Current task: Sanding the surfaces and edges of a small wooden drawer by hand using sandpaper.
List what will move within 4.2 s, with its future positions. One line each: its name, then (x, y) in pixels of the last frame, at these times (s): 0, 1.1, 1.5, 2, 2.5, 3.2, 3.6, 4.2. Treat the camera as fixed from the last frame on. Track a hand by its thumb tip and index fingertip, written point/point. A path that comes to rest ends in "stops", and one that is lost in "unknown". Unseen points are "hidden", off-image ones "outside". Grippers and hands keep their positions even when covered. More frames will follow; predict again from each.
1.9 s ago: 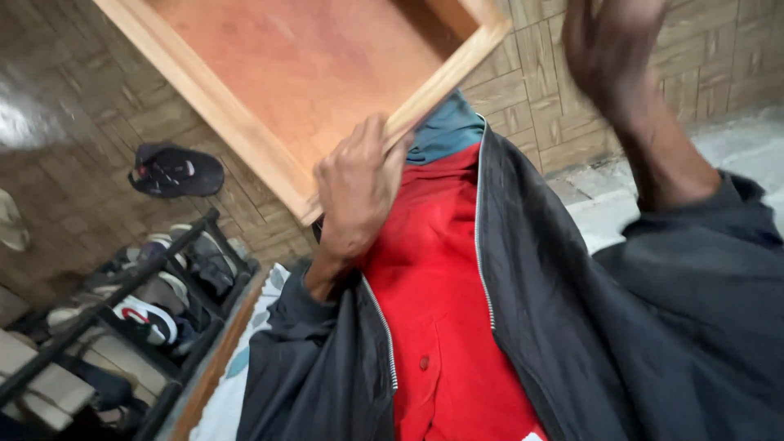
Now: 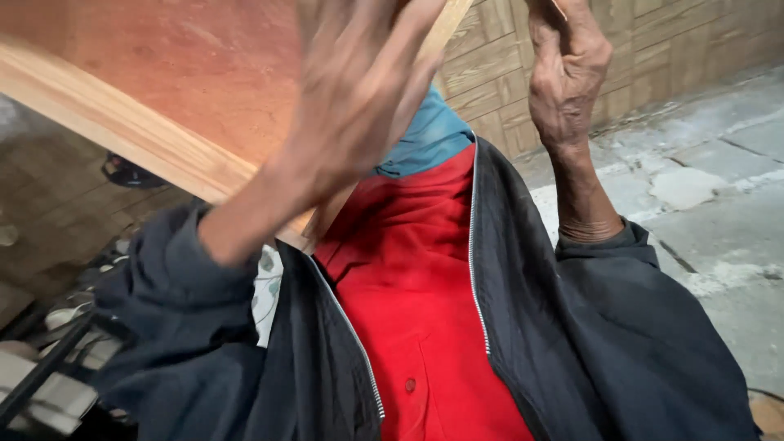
small wooden drawer: (208, 55) (222, 45) (231, 46) (248, 51) (245, 74) (247, 67) (235, 64) outside
piece of reddish sandpaper: (557, 10) (553, 21) (594, 26) (412, 139) (435, 42) (439, 70) (481, 5) (346, 247)
left hand: (432, 50)/(438, 6) outside/(448, 19) (440, 45)/(435, 62) (349, 244)/(310, 203) (346, 228)/(320, 218) (335, 209)/(339, 220) (350, 203)/(348, 212) (340, 204)/(316, 170)
right hand: (543, 8)/outside (546, 27)/(543, 2) (575, 21)/outside (431, 138)/(397, 120) (479, 75)/(443, 46) (484, 89)/(443, 67) (512, 14)/outside (398, 294)/(331, 245)

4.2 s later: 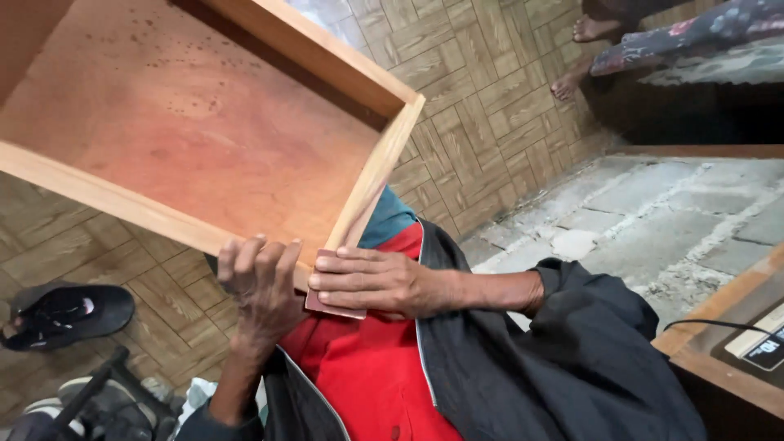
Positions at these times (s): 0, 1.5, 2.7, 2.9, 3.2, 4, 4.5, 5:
small wooden drawer: (196, 123) (300, 226) (244, 174) (226, 157) (220, 158) (217, 153) (216, 154) (188, 109)
piece of reddish sandpaper: (334, 292) (351, 245) (423, 109) (391, 127) (383, 132) (403, 113) (393, 95) (400, 80)
left hand: (318, 269)/(294, 242) (345, 254)/(320, 236) (351, 223)/(346, 203) (334, 221)/(336, 214) (376, 233)/(338, 221) (360, 224)/(349, 227) (366, 223)/(353, 227) (372, 224)/(357, 228)
right hand: (388, 317)/(318, 298) (377, 248)/(351, 237) (428, 103)/(416, 97) (411, 143)/(392, 119) (404, 147)/(383, 125) (425, 125)/(405, 101) (419, 110)/(394, 88) (418, 97)/(401, 69)

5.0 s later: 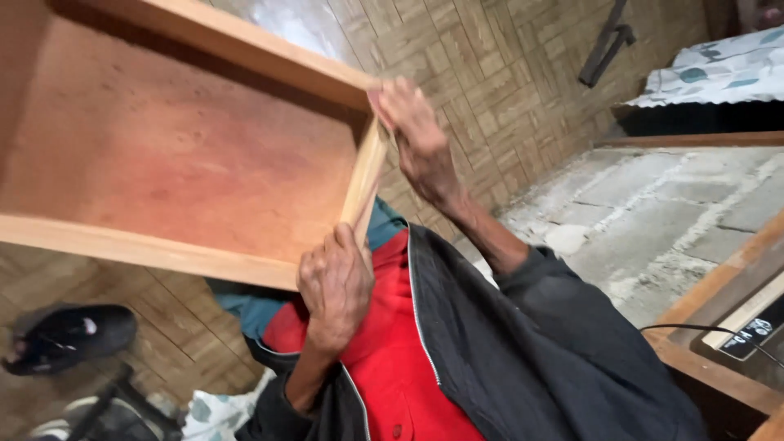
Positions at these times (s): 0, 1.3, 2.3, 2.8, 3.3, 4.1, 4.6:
small wooden drawer: (184, 147) (206, 167) (220, 152) (241, 165) (259, 163) (266, 197) (281, 219)
piece of reddish sandpaper: (381, 108) hidden (367, 156) (364, 153) (305, 301) (353, 224) (381, 177)
left hand: (364, 242)/(349, 247) (362, 245)/(343, 253) (342, 272)/(332, 261) (350, 261)/(331, 263) (337, 263)/(319, 264) (359, 272)/(327, 255) (367, 268)/(331, 256)
right hand: (399, 123)/(381, 99) (428, 115)/(424, 126) (375, 162)/(386, 136) (386, 174)/(374, 161) (320, 286)/(299, 279) (361, 244)/(353, 234) (391, 209)/(377, 187)

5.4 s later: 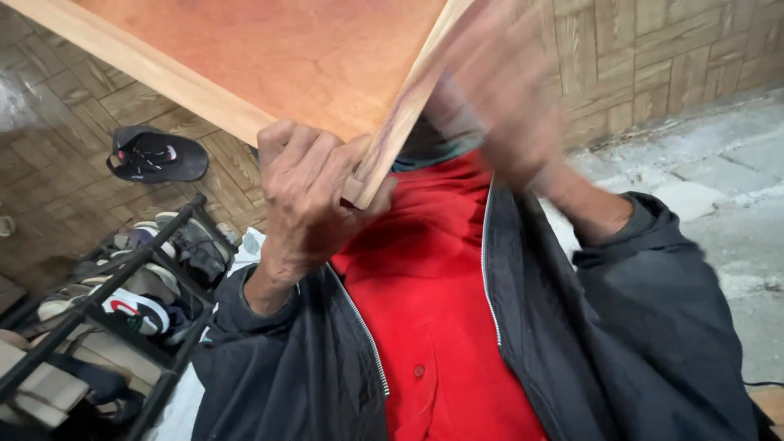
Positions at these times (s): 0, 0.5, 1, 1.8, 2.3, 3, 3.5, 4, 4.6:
small wooden drawer: (288, 43) (284, 42) (317, 111) (327, 108) (316, 89) (324, 99) (336, 115) (327, 101) (299, 53)
piece of reddish sandpaper: (448, 98) (449, 74) (449, 48) hidden hidden (377, 153) (450, 77) (523, 57) (607, 33)
left hand: (388, 160)/(367, 147) (369, 159)/(377, 158) (379, 175)/(308, 127) (393, 163)/(314, 133) (395, 162)/(319, 123) (388, 169)/(320, 121) (399, 164)/(324, 121) (382, 157)/(325, 117) (415, 148)/(410, 115)
right hand: (487, 51)/(504, 40) outside (456, 36)/(427, 48) unknown

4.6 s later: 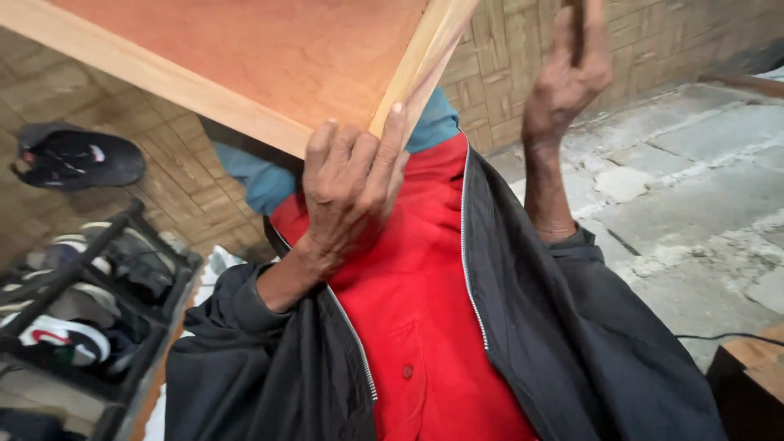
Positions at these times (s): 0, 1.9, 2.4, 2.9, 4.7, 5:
small wooden drawer: (276, 37) (280, 7) (282, 7) (251, 65) (249, 70) outside
piece of reddish sandpaper: (577, 31) outside outside outside hidden outside
left hand: (403, 142)/(398, 108) (438, 107)/(413, 40) (33, 48)/outside (153, 125)/(71, 93) (177, 104)/(78, 84) (168, 99)/(77, 83)
right hand: (571, 21)/outside outside outside outside unknown

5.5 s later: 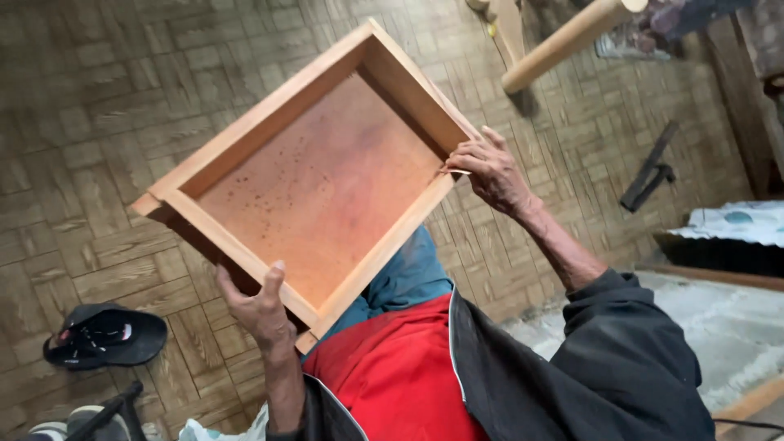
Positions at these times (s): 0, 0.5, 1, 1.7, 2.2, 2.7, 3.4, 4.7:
small wooden drawer: (312, 190) (316, 187) (323, 189) (307, 200) (316, 183) (318, 187) (310, 199) (328, 193)
piece of reddish sandpaper: (456, 169) (449, 177) hidden hidden (428, 190) hidden hidden hidden
left hand: (280, 269)/(224, 261) (283, 263)/(223, 261) (281, 262)/(231, 266) (277, 270)/(225, 269) (283, 262)/(228, 261) (273, 262)/(221, 265) (281, 256)/(238, 248) (308, 271)/(281, 247)
right hand: (462, 163)/(442, 168) (455, 183)/(430, 177) (414, 258)/(385, 250) (413, 230)/(379, 227) (429, 192)/(408, 191) (452, 177)/(430, 179) (435, 203)/(411, 192) unknown

